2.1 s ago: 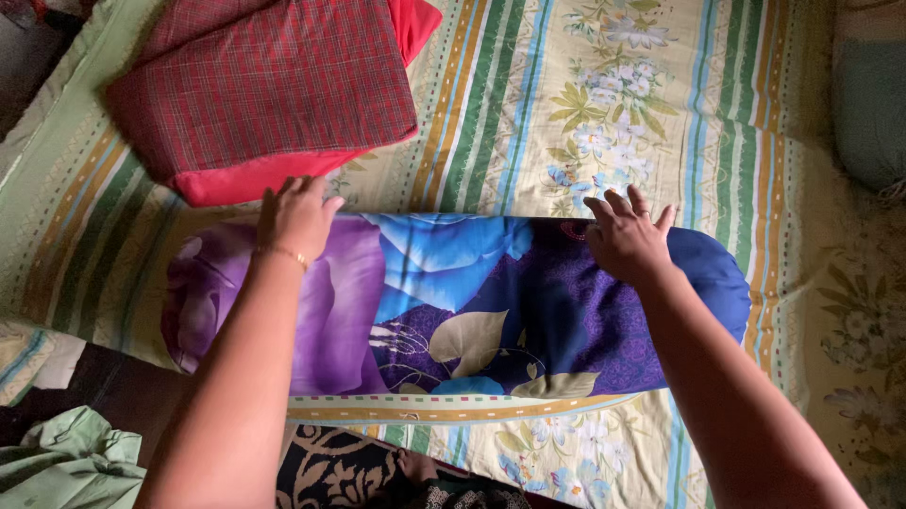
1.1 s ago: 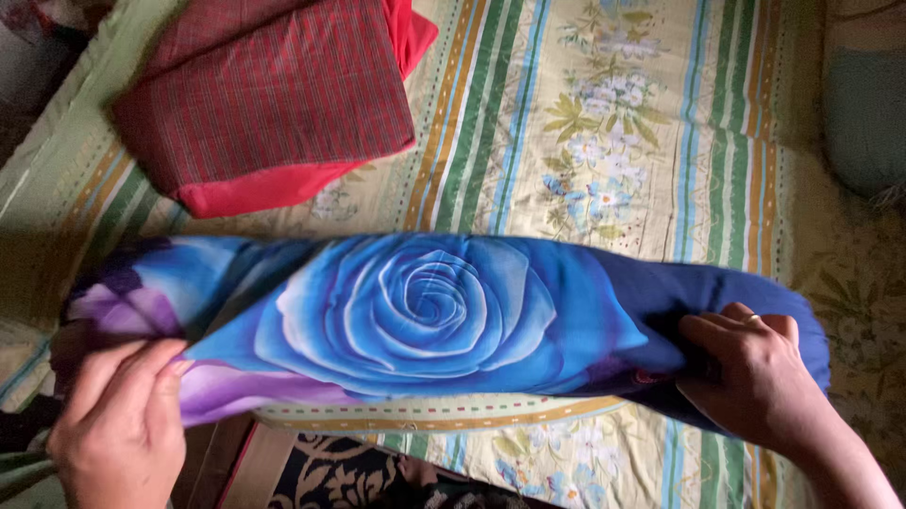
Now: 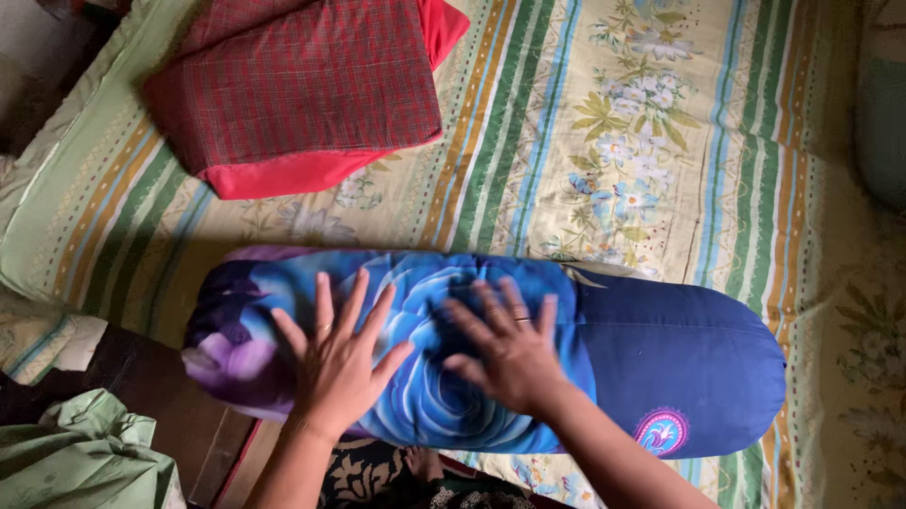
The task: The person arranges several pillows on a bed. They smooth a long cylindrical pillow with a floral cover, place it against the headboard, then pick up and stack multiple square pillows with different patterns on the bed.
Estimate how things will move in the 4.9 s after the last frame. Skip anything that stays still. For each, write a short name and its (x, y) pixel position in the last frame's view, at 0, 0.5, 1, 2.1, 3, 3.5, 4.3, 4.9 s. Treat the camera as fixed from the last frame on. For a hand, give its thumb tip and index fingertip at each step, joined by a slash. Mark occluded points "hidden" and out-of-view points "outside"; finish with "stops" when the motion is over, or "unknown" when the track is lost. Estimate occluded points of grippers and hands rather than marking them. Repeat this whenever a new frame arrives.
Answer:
blue and purple floral bolster: (484, 353) (484, 345) (476, 343) (479, 366) (474, 372) (480, 369) (465, 360) (463, 372)
left hand: (409, 346)/(386, 285) (407, 332)/(385, 278) (475, 358)/(460, 301) (352, 283)/(349, 281) (300, 388)/(296, 385) (404, 365)/(380, 312) (340, 344)/(306, 293) (329, 300)/(311, 282)
right hand: (451, 365)/(453, 303) (522, 348)/(536, 298) (598, 350)/(621, 307) (608, 316)/(633, 310) (603, 405)/(624, 357) (462, 404)/(458, 337) (574, 359)/(587, 309) (589, 325)/(595, 300)

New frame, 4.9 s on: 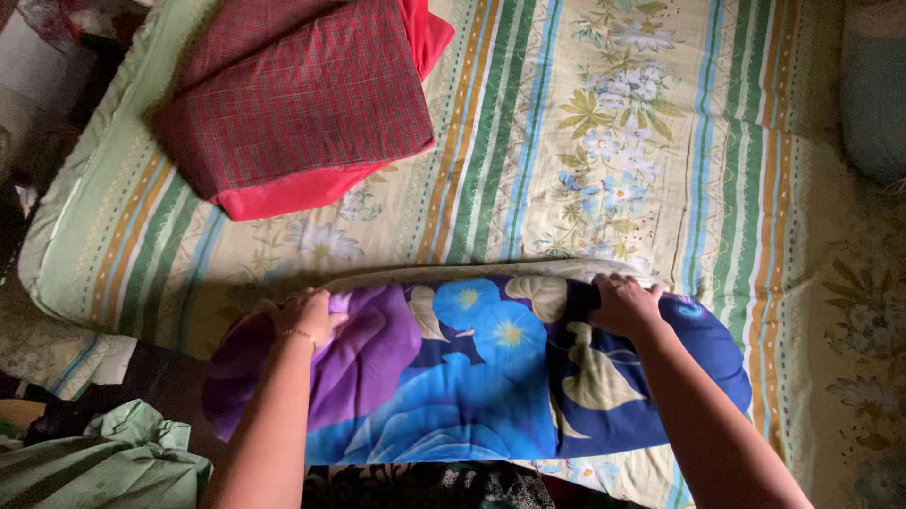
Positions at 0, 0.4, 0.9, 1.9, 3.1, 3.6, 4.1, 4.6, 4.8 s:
blue and purple floral bolster: (474, 370) (477, 422) (475, 373) (476, 366) (464, 343) (469, 353) (454, 343) (459, 329) (467, 329)
left hand: (342, 312)/(325, 297) (293, 395)/(280, 377) (318, 404)/(309, 389) (413, 377)/(385, 329) (332, 264)/(312, 247) (333, 287)/(332, 285) (245, 383)/(242, 378) (299, 368)/(285, 324) (423, 310)/(396, 262)
right hand: (593, 318)/(598, 292) (685, 397)/(665, 353) (655, 386)/(641, 361) (563, 376)/(570, 325) (612, 271)/(607, 240) (608, 288)/(604, 265) (718, 393)/(706, 335) (625, 381)/(625, 305) (510, 347)/(507, 275)

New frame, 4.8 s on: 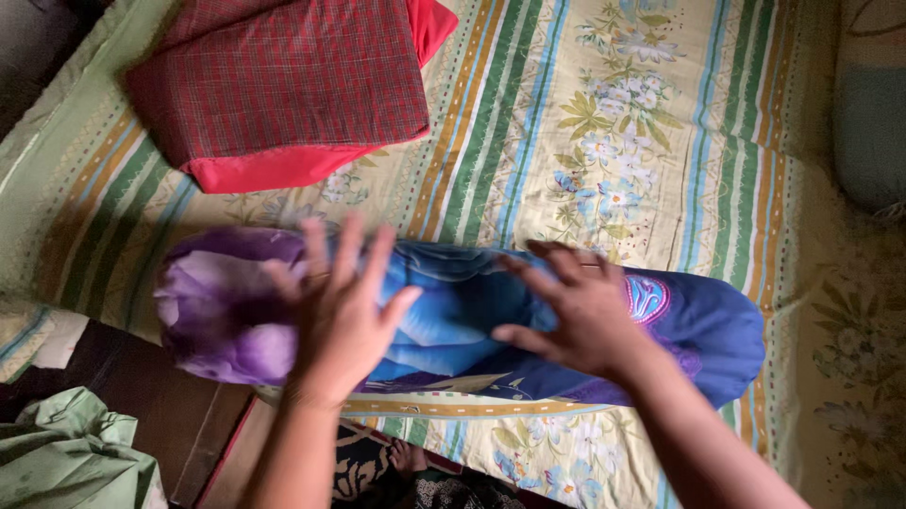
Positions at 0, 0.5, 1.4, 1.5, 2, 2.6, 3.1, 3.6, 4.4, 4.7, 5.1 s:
blue and purple floral bolster: (460, 318) (455, 310) (470, 416) (466, 434) outside hidden hidden hidden outside outside outside
left hand: (412, 294)/(387, 237) (294, 280)/(260, 247) (337, 384)/(331, 383) (330, 379)/(324, 376) (352, 338)/(349, 327) (687, 431)/(699, 421) outside outside outside outside outside
right hand: (506, 340)/(507, 262) (567, 315)/(577, 265) (601, 413)/(598, 405) (613, 416)/(613, 406) outside outside outside outside outside outside outside

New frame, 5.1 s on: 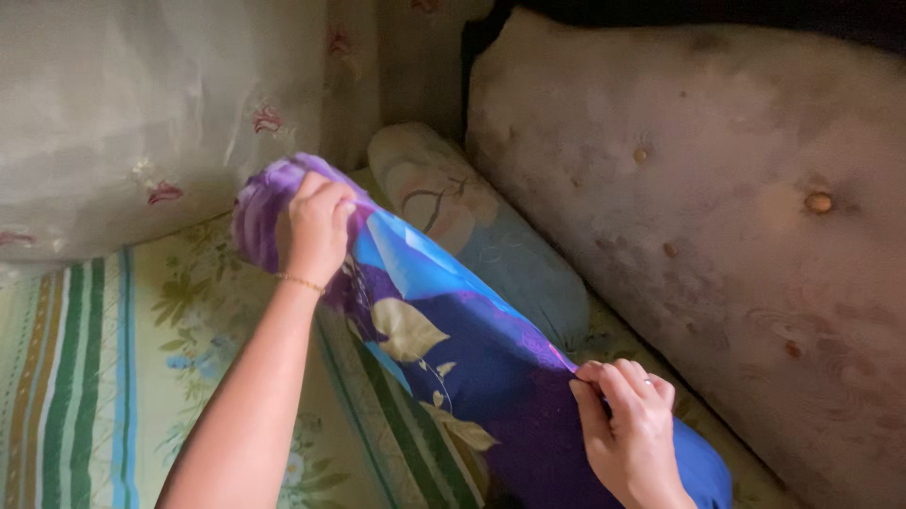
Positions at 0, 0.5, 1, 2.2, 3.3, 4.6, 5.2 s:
blue and purple floral bolster: (460, 346) (478, 233) (480, 237) (500, 206) (497, 278) stops
left hand: (352, 200)/(351, 199) (397, 98)/(398, 98) (435, 146)/(430, 133) (567, 276)/(559, 251) (543, 404)/(525, 379) outside outside
right hand: (577, 382)/(582, 377) (558, 248)/(564, 247) (514, 242)/(521, 230) (558, 304)/(586, 268) (599, 456)/(616, 405) outside outside

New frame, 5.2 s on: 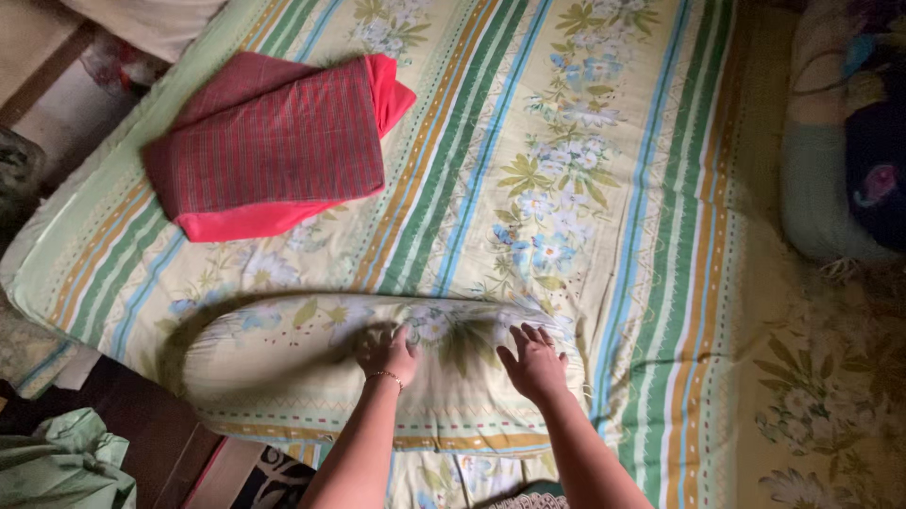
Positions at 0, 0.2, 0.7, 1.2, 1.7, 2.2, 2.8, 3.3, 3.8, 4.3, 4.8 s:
cream floral and striped bolster: (382, 375) (382, 380) (377, 379) (369, 376) (466, 328) (486, 327) (490, 339) (482, 331) (469, 336) (467, 324) (466, 347)
left hand: (413, 347)/(403, 324) (393, 335)/(380, 314) (359, 330)/(334, 311) (340, 335)/(321, 329) (426, 321)/(423, 292) (432, 332)/(437, 289) (401, 299)/(393, 262) (407, 289)/(399, 257) (401, 286)/(392, 252) (453, 325)/(451, 282) (518, 391)/(523, 342)
right hand: (499, 351)/(513, 327) (501, 346)/(508, 322) (472, 343)/(484, 309) (493, 363)/(498, 351) (573, 396)/(576, 382) (458, 334)/(468, 291) (404, 334)/(418, 296) (483, 323)/(507, 287) (549, 368)/(585, 350) (574, 364)/(608, 342) (583, 403)/(617, 383)

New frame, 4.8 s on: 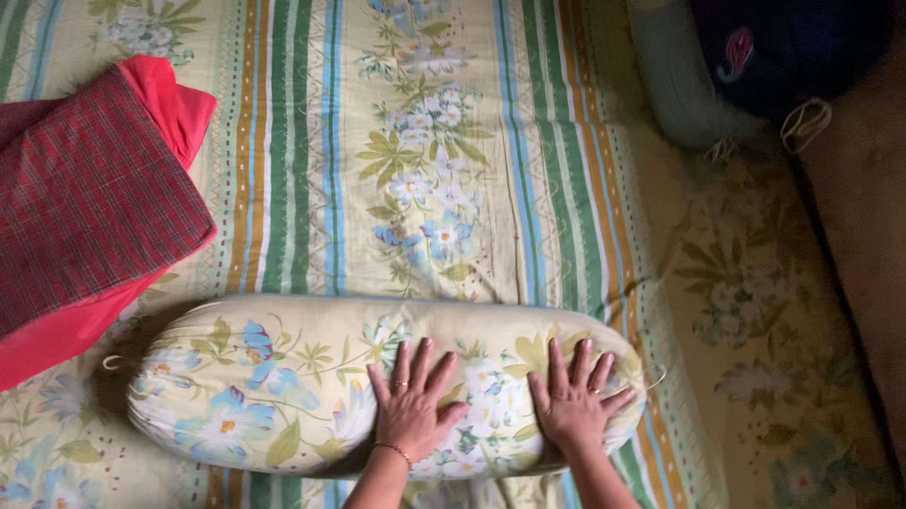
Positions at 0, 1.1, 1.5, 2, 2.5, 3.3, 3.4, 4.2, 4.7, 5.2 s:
cream floral and striped bolster: (389, 389) (423, 384) (419, 387) (418, 381) (407, 376) (386, 430) (380, 424) (398, 385) (404, 383) (403, 401)
left hand: (465, 406)/(450, 352) (317, 374)/(291, 338) (314, 380)/(290, 341) (260, 353)/(240, 321) (308, 321)/(299, 295) (205, 387)/(208, 377) (168, 409)/(170, 396) (341, 388)/(319, 342) (308, 384)/(283, 344) (290, 357)/(273, 349)
right hand: (534, 379)/(558, 343) (414, 420)/(415, 373) (400, 414)/(407, 368) (312, 408)/(325, 360) (457, 357)/(473, 318) (512, 406)/(524, 377) (536, 428)/(520, 376) (377, 419)/(370, 353) (439, 396)/(445, 342) (496, 363)/(507, 334)

